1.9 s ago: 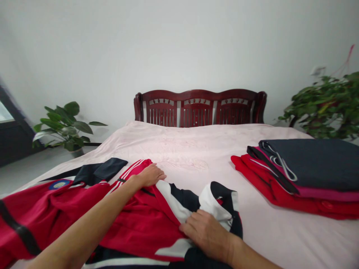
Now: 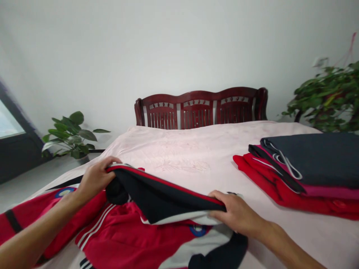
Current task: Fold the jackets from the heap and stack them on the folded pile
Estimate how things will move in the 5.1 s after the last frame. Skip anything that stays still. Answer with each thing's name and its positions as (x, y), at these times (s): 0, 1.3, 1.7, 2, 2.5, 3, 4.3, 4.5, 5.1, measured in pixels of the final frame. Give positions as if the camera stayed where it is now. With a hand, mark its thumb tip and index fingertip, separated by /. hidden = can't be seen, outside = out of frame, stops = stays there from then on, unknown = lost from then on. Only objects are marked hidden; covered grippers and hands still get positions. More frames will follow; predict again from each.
red, navy and white track jacket: (163, 220) (172, 212) (173, 210) (171, 206) (174, 208) (175, 220) (174, 223) (174, 230) (168, 223)
left hand: (118, 167)/(121, 161) (122, 192)/(117, 194) (131, 177)/(128, 181) (125, 171)/(121, 170) (125, 204)/(115, 209) (103, 220)/(101, 222) (118, 226)/(127, 209) (102, 261)/(114, 233) (98, 267)/(112, 242)
right hand: (211, 207)/(209, 201) (243, 186)/(244, 185) (212, 169)/(218, 167) (212, 162)/(216, 163) (222, 220)/(208, 216) outside (230, 211)/(221, 201) outside (197, 217)/(189, 210)

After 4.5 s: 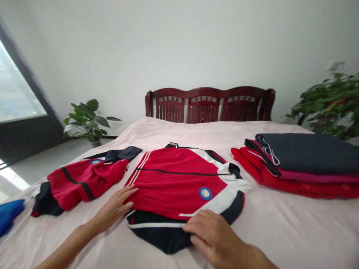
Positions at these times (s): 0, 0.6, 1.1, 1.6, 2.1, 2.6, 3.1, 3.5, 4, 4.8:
red, navy and white track jacket: (181, 188) (178, 181) (179, 179) (179, 178) (182, 175) stops
left hand: (131, 202)/(137, 189) (128, 206)/(135, 195) (119, 202)/(127, 193) (125, 183)/(128, 180) (137, 169)/(137, 172) (149, 173)/(151, 167) (161, 187)/(165, 176) (133, 175)/(134, 169) (130, 175)/(129, 179) (147, 176)/(151, 176)
right hand: (192, 237)/(183, 230) (198, 179)/(192, 175) (211, 195)/(215, 189) (229, 181)/(226, 178) (239, 183)/(239, 184) (236, 185)/(237, 187) (240, 185)/(239, 180) (204, 191)/(202, 180) (209, 189)/(209, 178) (212, 189)/(211, 179)

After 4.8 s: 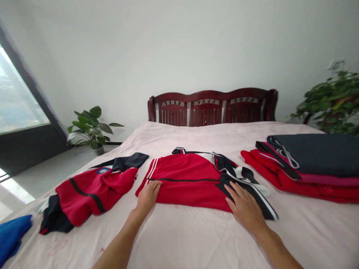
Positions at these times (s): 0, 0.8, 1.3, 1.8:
left hand: (158, 185)/(162, 184) (160, 179)/(161, 182) (159, 185)/(161, 183) (178, 198)/(179, 185)
right hand: (229, 197)/(226, 186) (187, 205)/(186, 206) (197, 201)/(195, 188) (216, 182)/(214, 189)

